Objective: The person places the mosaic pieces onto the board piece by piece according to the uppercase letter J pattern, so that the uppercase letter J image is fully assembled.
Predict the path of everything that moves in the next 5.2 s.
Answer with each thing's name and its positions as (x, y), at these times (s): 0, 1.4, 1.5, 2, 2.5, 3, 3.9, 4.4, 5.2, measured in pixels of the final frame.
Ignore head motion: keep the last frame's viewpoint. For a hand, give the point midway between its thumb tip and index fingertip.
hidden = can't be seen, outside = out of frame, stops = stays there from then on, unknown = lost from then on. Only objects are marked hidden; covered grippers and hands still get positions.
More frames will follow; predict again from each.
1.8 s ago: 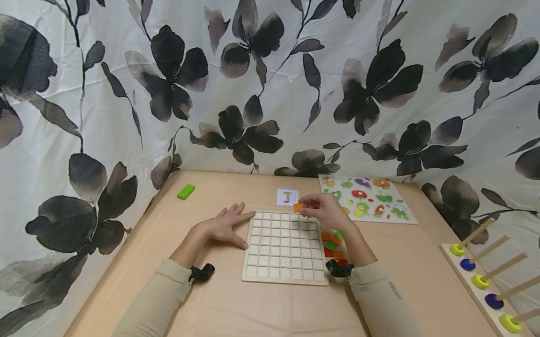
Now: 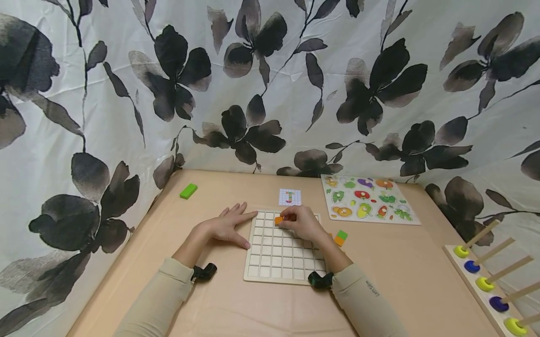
right hand: (277, 222) (276, 224) (277, 224) (284, 214) (303, 210) (318, 207) (341, 222) (342, 233) (341, 235)

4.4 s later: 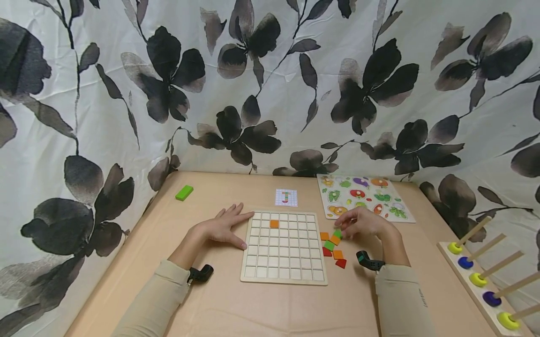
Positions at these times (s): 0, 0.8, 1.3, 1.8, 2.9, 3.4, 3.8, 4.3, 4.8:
green square mosaic tile: (338, 234) (338, 233) (339, 233) (339, 234) (332, 222) (318, 217) (306, 213) (296, 210) (288, 216)
right hand: (338, 232) (337, 234) (338, 234) (339, 233) (333, 222) (320, 217) (308, 214) (297, 213) (288, 217)

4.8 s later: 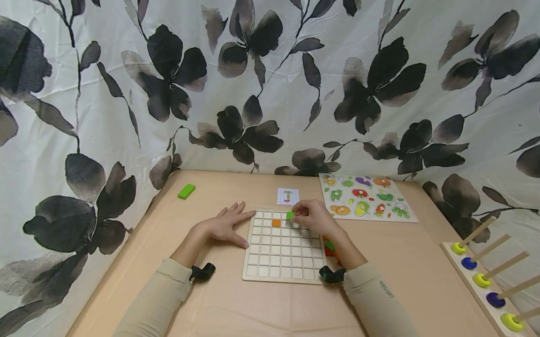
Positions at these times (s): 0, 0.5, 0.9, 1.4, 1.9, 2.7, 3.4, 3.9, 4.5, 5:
right hand: (290, 218) (287, 223) (285, 226) (285, 226) (285, 227) (286, 228) (290, 218) (301, 215) (316, 217) (322, 222)

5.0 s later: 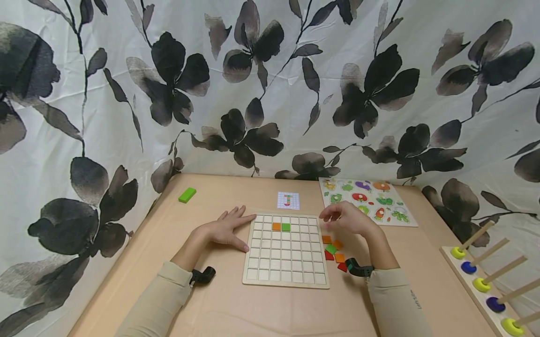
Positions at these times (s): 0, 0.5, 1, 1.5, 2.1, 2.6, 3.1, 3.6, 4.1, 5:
orange square mosaic tile: (327, 240) (327, 240) (327, 240) (325, 240) (326, 239) (326, 238) (326, 238) (328, 236) (323, 229) (310, 223)
right hand: (322, 224) (324, 233) (324, 240) (324, 241) (325, 240) (324, 240) (324, 238) (325, 236) (323, 228) (311, 222)

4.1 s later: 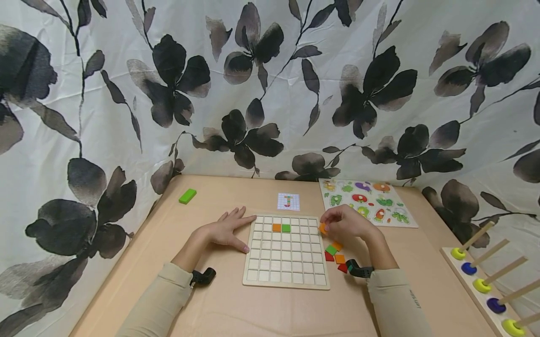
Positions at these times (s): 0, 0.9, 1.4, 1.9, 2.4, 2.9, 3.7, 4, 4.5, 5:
orange square mosaic tile: (323, 228) (310, 222) (304, 220) (297, 225) (295, 227) stops
right hand: (323, 227) (311, 222) (304, 221) (297, 226) (295, 230) (295, 231) (295, 232) (297, 227) (305, 221) (314, 220)

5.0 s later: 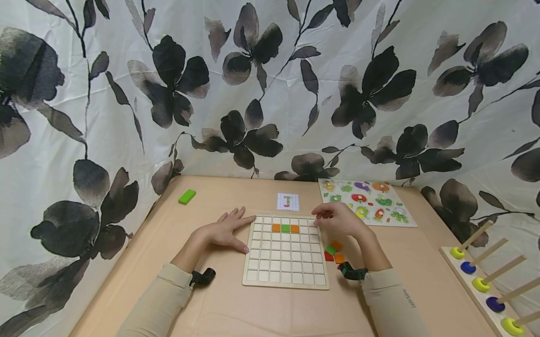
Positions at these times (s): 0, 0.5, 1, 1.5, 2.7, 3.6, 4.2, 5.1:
orange square mosaic tile: (337, 245) (337, 245) (337, 245) (337, 245) (336, 245) (336, 243) (334, 242) (330, 234)
right hand: (313, 219) (321, 220) (326, 225) (331, 236) (334, 247) (334, 245) (333, 243) (330, 232)

